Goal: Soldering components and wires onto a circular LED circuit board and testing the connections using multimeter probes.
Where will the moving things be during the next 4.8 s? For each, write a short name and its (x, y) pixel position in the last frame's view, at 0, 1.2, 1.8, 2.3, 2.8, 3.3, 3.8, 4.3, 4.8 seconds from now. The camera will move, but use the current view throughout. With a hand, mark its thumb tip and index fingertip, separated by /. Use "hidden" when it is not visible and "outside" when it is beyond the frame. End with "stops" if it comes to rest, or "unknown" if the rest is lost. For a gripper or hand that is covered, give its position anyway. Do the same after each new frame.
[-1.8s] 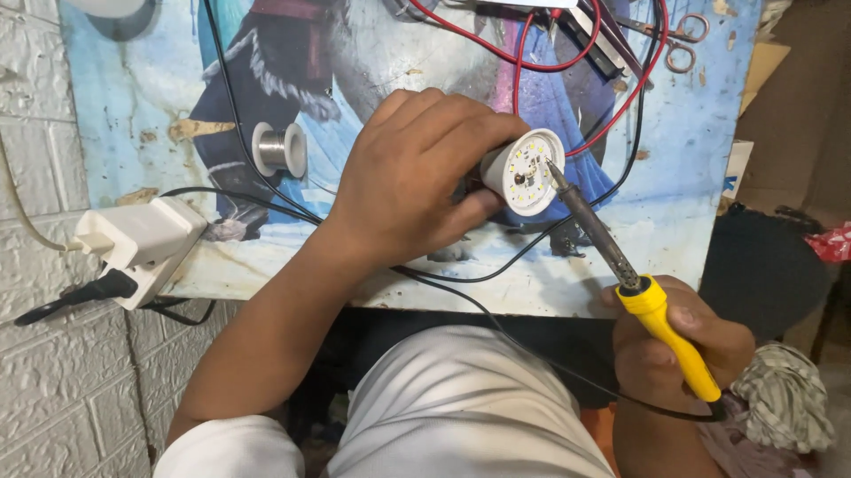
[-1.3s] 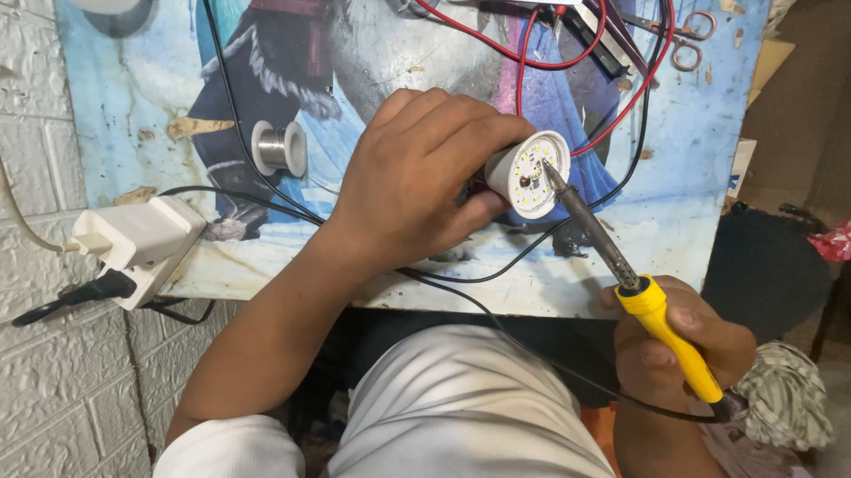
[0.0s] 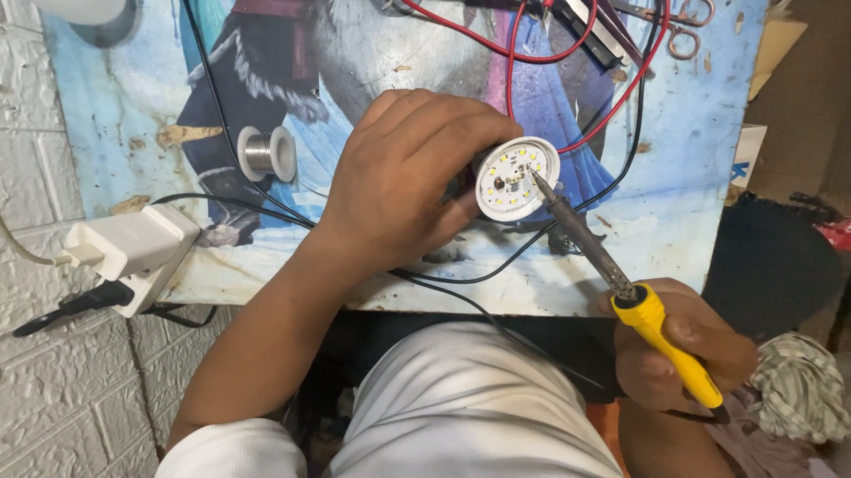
white LED bulb with exposed circuit board: (516, 179) (514, 180) (515, 179) (515, 179) (519, 182) (520, 183) (519, 187) (520, 187) (449, 114)
yellow-handled soldering iron: (636, 304) (648, 308) (634, 302) (645, 309) (692, 297) (689, 296) (686, 297) (684, 296) (680, 293)
left hand: (505, 169)/(512, 135) (508, 171)/(514, 136) (507, 171)/(512, 136) (507, 172)/(512, 135) (513, 198)/(520, 135) (501, 198)/(522, 134) (500, 191)/(523, 138) (505, 190)/(522, 138) (437, 140)/(433, 66)
right hand: (675, 327)/(602, 304) (686, 332)/(604, 308) (673, 325)/(603, 308) (687, 333)/(606, 302) (719, 334)/(671, 292) (720, 333)/(676, 296) (711, 336)/(654, 291) (714, 335)/(643, 296) (707, 333)/(636, 294)

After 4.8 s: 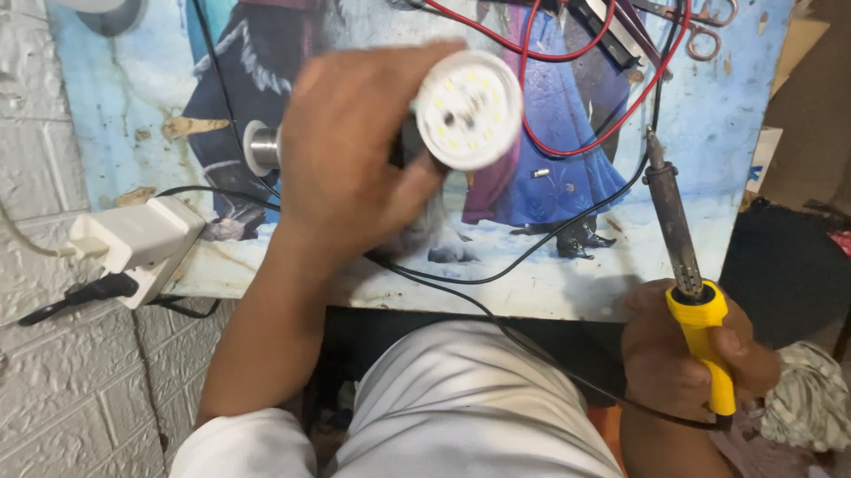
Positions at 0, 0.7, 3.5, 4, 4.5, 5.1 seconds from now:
white LED bulb with exposed circuit board: (467, 110) (327, 42) outside stops
yellow-handled soldering iron: (694, 299) (685, 282) hidden hidden hidden hidden
left hand: (453, 137)/(452, 60) (273, 92)/outside (186, 180)/(186, 159) (213, 160)/(205, 138) (219, 164)/(197, 126) (262, 157)/(234, 119)
right hand: (721, 339)/(648, 298) (685, 351)/(719, 308) unknown

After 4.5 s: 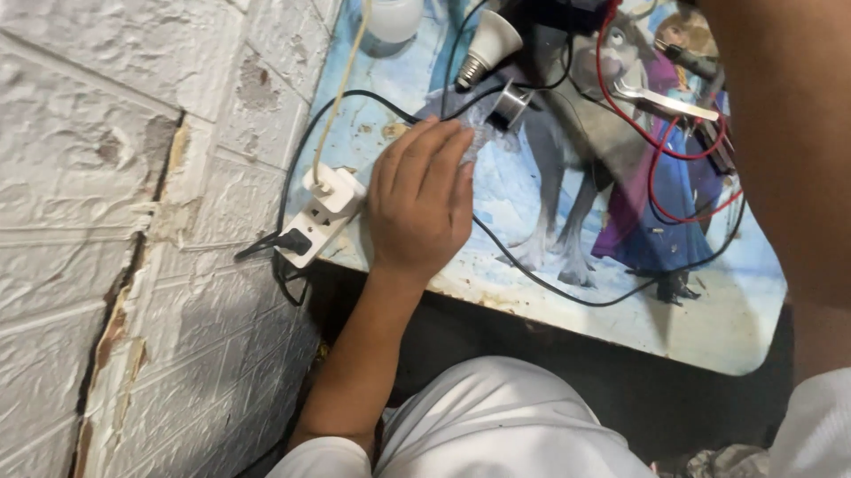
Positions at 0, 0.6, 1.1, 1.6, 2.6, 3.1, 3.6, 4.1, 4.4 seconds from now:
left hand: (473, 162)/(473, 132) (483, 167)/(475, 136) (472, 162)/(471, 139) (473, 170)/(473, 150) (479, 178)/(474, 161) (478, 174)/(471, 158) (488, 175)/(487, 162) (628, 234)/(626, 222) (662, 245)/(649, 231)

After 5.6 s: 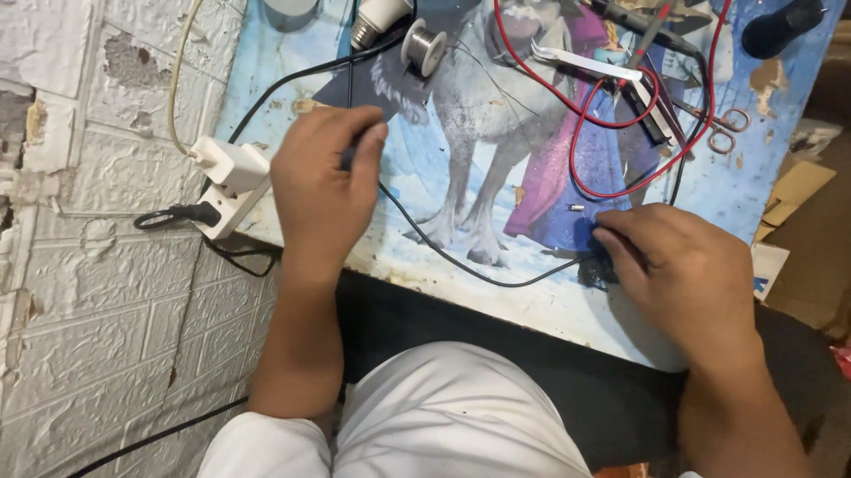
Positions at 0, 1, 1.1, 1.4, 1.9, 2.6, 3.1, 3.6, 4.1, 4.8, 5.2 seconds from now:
small cylindrical capacitor: (576, 207) (576, 207) (576, 207) (576, 207) (576, 207) (576, 207) (570, 215) (587, 217) (613, 224) (617, 235) (615, 238)
left hand: (378, 126)/(379, 115) (418, 113)/(417, 109) (418, 114)/(417, 110) (391, 113)/(425, 99) (410, 110)/(406, 123) (414, 105)/(420, 94) (548, 231)/(550, 202) (588, 211)/(565, 216) (603, 228)/(612, 219) (610, 233)/(624, 219) (613, 236)/(619, 223)
right hand: (603, 226)/(603, 219) (583, 228)/(587, 198) (583, 229)/(588, 199) (582, 230)/(588, 200) (580, 230)/(588, 198) (583, 226)/(593, 202) (584, 219)/(585, 208) (598, 221)/(592, 206) (618, 226)/(618, 217) (624, 241)/(617, 235) (623, 244)/(616, 239)

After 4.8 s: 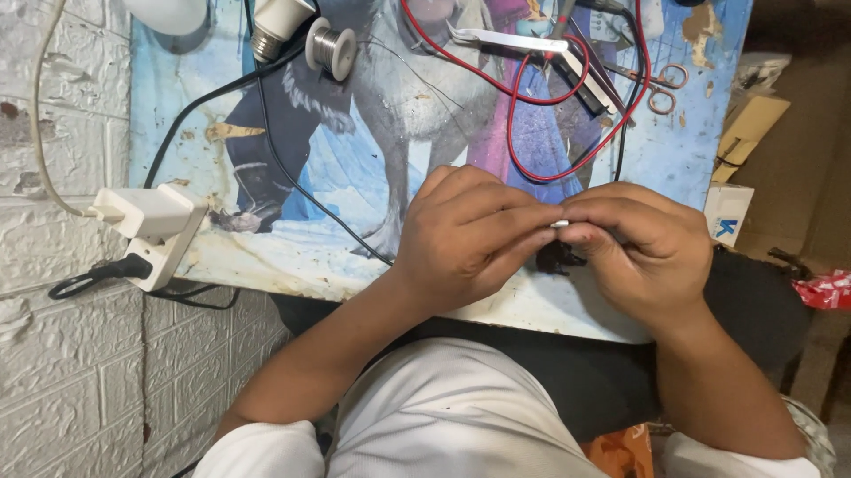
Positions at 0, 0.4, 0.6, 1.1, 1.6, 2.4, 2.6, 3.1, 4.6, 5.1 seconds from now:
small cylindrical capacitor: (560, 224) (558, 227) (554, 222) (554, 230) (571, 223) (557, 229) (556, 230) (554, 230) (520, 209) (520, 209)
gray multimeter probe with red lead: (562, 19) (562, 19) (562, 19) (562, 19) (562, 19) (562, 19) (562, 19) (562, 19) (562, 19) outside
left hand: (550, 226)/(561, 209) (553, 229)/(557, 214) (551, 226)/(549, 212) (546, 236)/(547, 225) (554, 240)/(546, 218) (540, 226)/(537, 233) (540, 228)/(538, 232) (538, 224)/(539, 229) (479, 87)/(477, 95) (457, 44)/(481, 34)
right hand: (568, 229)/(563, 221) (569, 232)/(564, 225) (563, 231)/(568, 207) (561, 234)/(559, 218) (575, 228)/(571, 217) (559, 232)/(555, 225) (561, 232)/(556, 227) (561, 231)/(554, 227) (687, 49)/(683, 32) (618, 7)/outside

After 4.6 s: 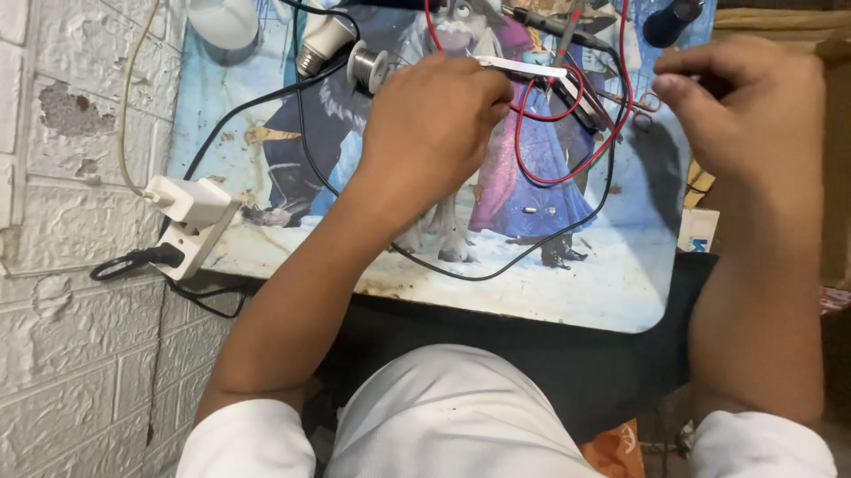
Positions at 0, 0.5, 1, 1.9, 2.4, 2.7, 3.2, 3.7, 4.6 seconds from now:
silver tweezers: (519, 68) (514, 75) (486, 79) (474, 61) stops
gray multimeter probe with red lead: (568, 33) (585, 18) (560, 32) (618, 57) (663, 104) (700, 82) (715, 106) (690, 101) (634, 78)
gray multimeter probe with black lead: (555, 28) (555, 28) (538, 31) (592, 53) (633, 70) (611, 41) (650, 26) (628, 60) (576, 65)
left hand: (501, 101)/(496, 109) (477, 69)/(497, 62) (453, 73)/(478, 57) (562, 106)/(567, 86) (575, 133)/(597, 100) (547, 94)/(567, 53) (563, 96)/(581, 57) (581, 138)/(599, 119) (568, 119)/(564, 112)
right hand: (665, 79)/(661, 66) (608, 46)/(581, 24) (584, 34)/(552, 4) (612, 134)/(616, 122) (663, 116)/(641, 109) (715, 133)/(685, 129) (701, 145)/(701, 119) (726, 119)/(660, 109) (823, 119)/(788, 123)

